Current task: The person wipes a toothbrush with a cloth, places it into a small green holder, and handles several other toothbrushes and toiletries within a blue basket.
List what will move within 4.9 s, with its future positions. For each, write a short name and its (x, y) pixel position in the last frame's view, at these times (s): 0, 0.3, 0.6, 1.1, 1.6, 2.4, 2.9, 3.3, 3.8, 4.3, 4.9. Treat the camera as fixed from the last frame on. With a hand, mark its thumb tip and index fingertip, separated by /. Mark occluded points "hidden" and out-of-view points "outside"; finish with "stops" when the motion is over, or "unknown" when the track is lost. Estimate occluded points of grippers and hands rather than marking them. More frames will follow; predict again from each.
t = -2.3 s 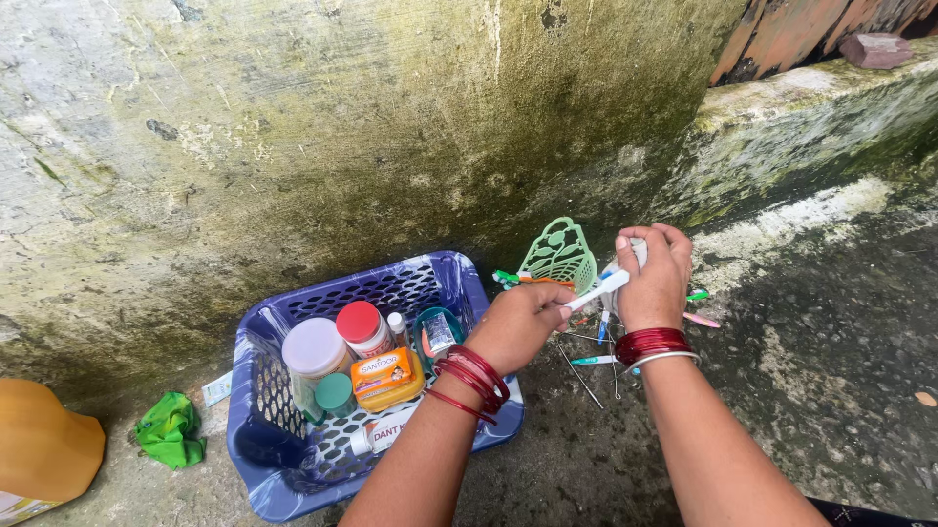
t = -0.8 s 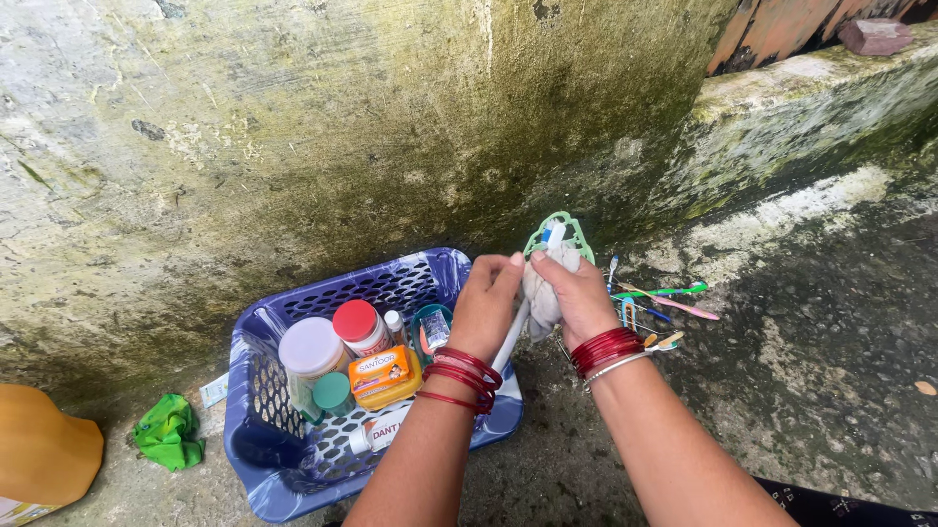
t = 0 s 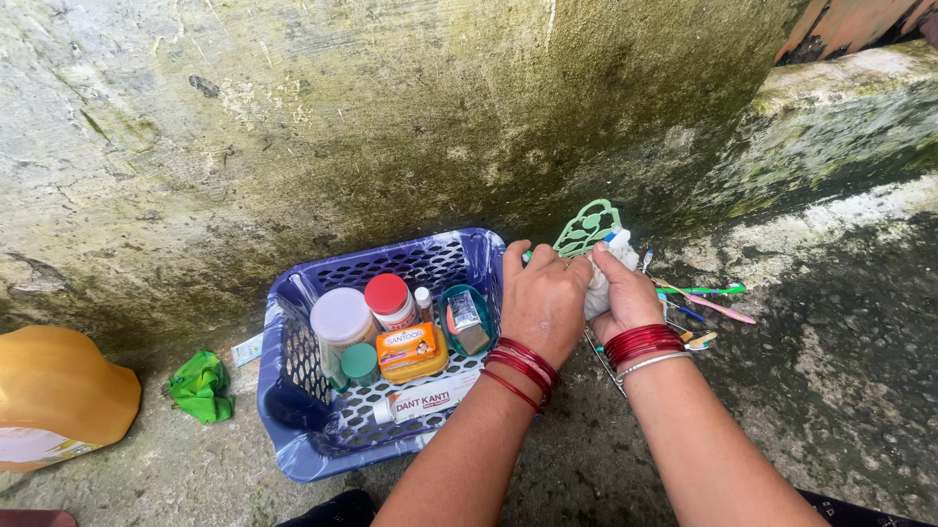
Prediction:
white toothbrush with blue accents: (604, 252) (609, 249) (603, 253) (602, 247) (594, 255) (536, 279) (543, 296) (532, 272) (570, 256) stops
grey-white cloth: (604, 278) (605, 281) (606, 279) (600, 282) (593, 290) (547, 295) (565, 305) (622, 314) (647, 322) (668, 321) (719, 319)
left hand: (576, 281)/(584, 276) (578, 281)/(582, 272) (582, 287)/(591, 270) (579, 281)/(576, 253) (569, 281)/(574, 277) (540, 278)/(529, 256) (511, 266)/(503, 267) (495, 242)/(488, 243) (543, 245)/(507, 218) (560, 251)/(540, 235) (621, 312)/(609, 292)
right hand: (601, 246)/(593, 248) (603, 244)/(596, 246) (599, 249)/(594, 250) (597, 249)/(592, 244) (587, 255)/(579, 254) (538, 305)/(550, 288) (552, 317)/(564, 301) (612, 324)/(625, 309) (631, 323)/(647, 313) (654, 308)/(670, 306) (709, 298)/(718, 303)

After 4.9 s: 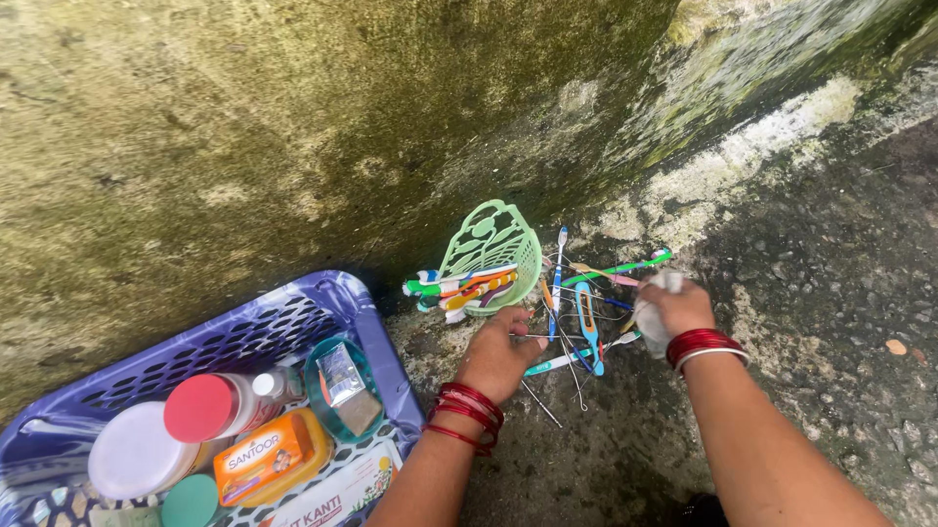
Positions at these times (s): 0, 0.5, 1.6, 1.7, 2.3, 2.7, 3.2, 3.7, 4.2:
grey-white cloth: (655, 307) (567, 288) (543, 338) (549, 338) (672, 359) (673, 372) (618, 342) (672, 289) (665, 277)
green and purple toothbrush: (617, 269) (632, 258) (661, 331) (661, 331) (666, 329) (679, 357) (688, 381) (624, 309) (592, 288)
pink toothbrush: (619, 278) (619, 278) (619, 278) (619, 278) (680, 338) (694, 363) (711, 433) stops
light blue tongue cleaner: (586, 316) (595, 340) (592, 413) stops
left hand: (542, 343)/(525, 313) (551, 357)/(528, 326) (539, 366)/(515, 339) (540, 366)/(516, 339) (549, 365)/(524, 338) (549, 367)/(526, 339) (542, 360)/(516, 330) (550, 367)/(520, 334) (487, 335)/(511, 331)
right hand: (642, 286)/(652, 285) (568, 307)/(553, 262) (539, 347)/(548, 338) (544, 351)/(553, 342) (628, 343)/(613, 330) (626, 370)/(612, 343) (620, 354)/(622, 332) (662, 248)/(652, 243) (680, 221)/(665, 189)

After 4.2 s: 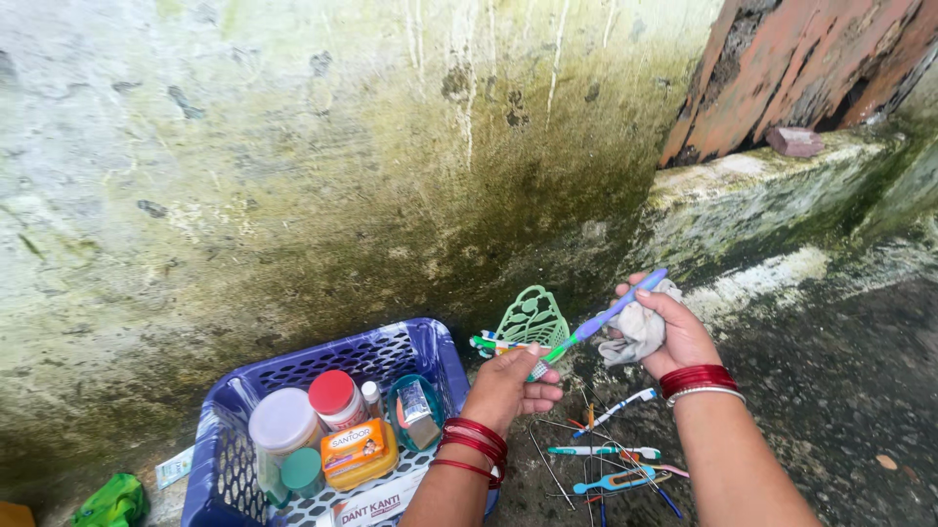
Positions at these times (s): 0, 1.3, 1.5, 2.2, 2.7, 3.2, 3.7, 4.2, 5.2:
grey-white cloth: (638, 328) (498, 364) (505, 329) (504, 387) (480, 357) (477, 354) (487, 366) (485, 364) (480, 383)
green and purple toothbrush: (594, 325) (480, 335) (510, 321) (498, 393) (465, 346) (468, 340) (471, 340) (475, 340) (455, 344)
left hand: (532, 353)/(546, 357) (446, 318)/(447, 304) (429, 309)/(439, 301) (447, 317)/(449, 310) (413, 298)/(413, 291) (435, 299)/(430, 290) (434, 293)/(430, 282) (454, 299)/(446, 286) (424, 297)/(410, 275)
right hand: (642, 294)/(635, 280) (498, 364)/(474, 301) (498, 346)/(492, 275) (474, 386)/(456, 378) (460, 368)/(479, 362) (457, 360)/(470, 352) (452, 361)/(481, 361) (452, 362)/(475, 353) (448, 370)/(470, 370)

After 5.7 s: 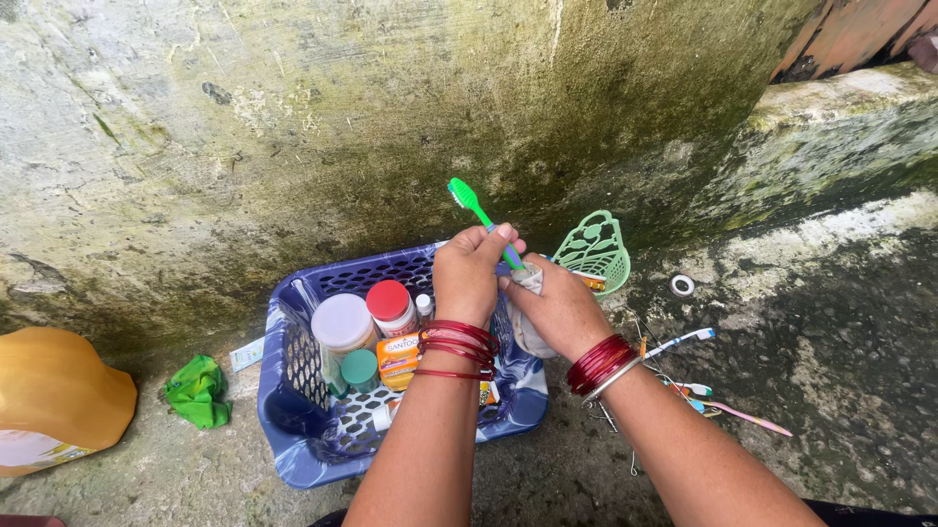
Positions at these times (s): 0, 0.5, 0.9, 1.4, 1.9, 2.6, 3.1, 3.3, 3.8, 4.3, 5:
grey-white cloth: (528, 300) (509, 309) (523, 310) (482, 304) (476, 268) (476, 253) (511, 274) (504, 294) (481, 300) (536, 247) (559, 251)
green and purple toothbrush: (504, 249) (465, 241) (504, 200) (452, 205) (451, 175) (432, 152) (474, 179) (462, 210) (392, 217) (517, 287) (519, 291)
left hand: (505, 230)/(513, 237) (452, 207)/(466, 217) (528, 258)/(535, 254) (466, 254)/(474, 252) (467, 255)/(465, 260) (453, 238)/(425, 241) (470, 222)/(491, 225) (496, 240)/(502, 242) (396, 243)/(414, 238) (502, 308)/(514, 309) (493, 315)/(507, 316)
right hand: (503, 282)/(515, 283) (484, 296)/(495, 289) (508, 270)/(502, 269) (460, 271)/(461, 268) (452, 238)/(468, 246) (447, 219)/(463, 227) (492, 241)/(495, 247) (484, 270)/(483, 257) (457, 278)/(469, 269) (524, 226)/(530, 218) (552, 223)/(557, 219)

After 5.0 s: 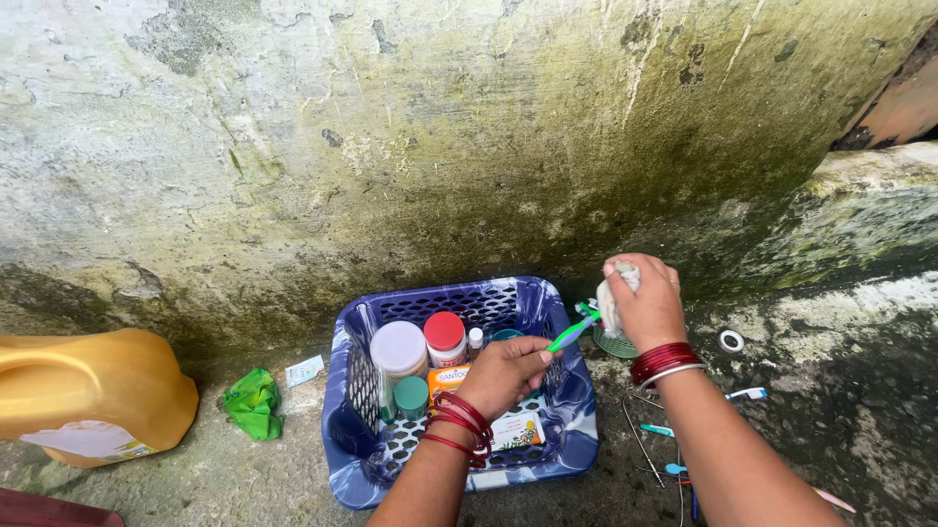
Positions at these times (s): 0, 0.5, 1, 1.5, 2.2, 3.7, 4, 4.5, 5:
grey-white cloth: (614, 297) (591, 310) (619, 297) (645, 296) (631, 300) (713, 278) (714, 273) (695, 276) (649, 297)
green and purple toothbrush: (573, 332) (588, 307) (606, 309) (645, 298) (632, 300) (674, 297) (684, 286) (691, 271) (688, 238)
left hand: (547, 353)/(559, 356) (565, 347)/(566, 349) (586, 318)/(596, 310) (620, 322)/(628, 298) (609, 315)/(617, 285) (592, 330)/(597, 333) (596, 324)/(600, 323) (600, 319)/(602, 317) (611, 315)/(607, 317)
right hand: (609, 270)/(614, 266) (598, 266)/(582, 274) (633, 250)/(614, 262) (658, 259)/(644, 264) (649, 263)/(636, 268) (752, 238)/(727, 244) (750, 230)/(728, 237) (725, 234)/(706, 240) (662, 255)/(646, 265)

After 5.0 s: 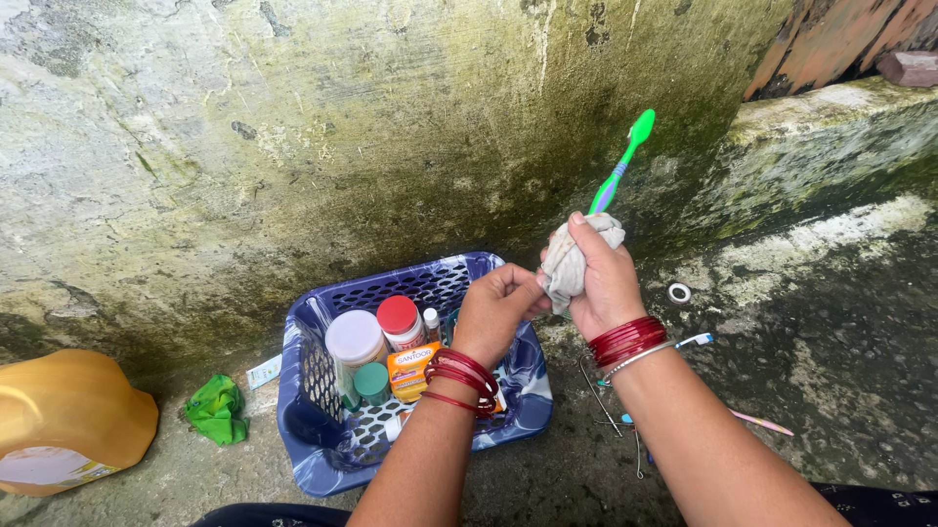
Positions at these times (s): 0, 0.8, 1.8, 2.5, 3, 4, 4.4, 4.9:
grey-white cloth: (572, 258) (510, 281) (573, 285) (565, 256) (580, 265) (630, 246) (632, 250) (647, 234)
green and purple toothbrush: (602, 198) (469, 246) (403, 245) (546, 278) (532, 271) (601, 249) (610, 263) (623, 245)
left hand: (541, 280)/(539, 282) (499, 240)/(495, 246) (402, 218)/(416, 234) (554, 294)/(562, 286) (542, 281)/(546, 267) (552, 306)/(543, 323) (567, 314)/(581, 348) (590, 300)/(576, 311)
right hand: (578, 216)/(566, 228) (497, 287)/(512, 277) (555, 259)/(564, 256) (545, 249)/(558, 234) (611, 227)/(575, 234) (636, 205)/(629, 208) (637, 207)/(630, 218) (651, 193)/(645, 207)

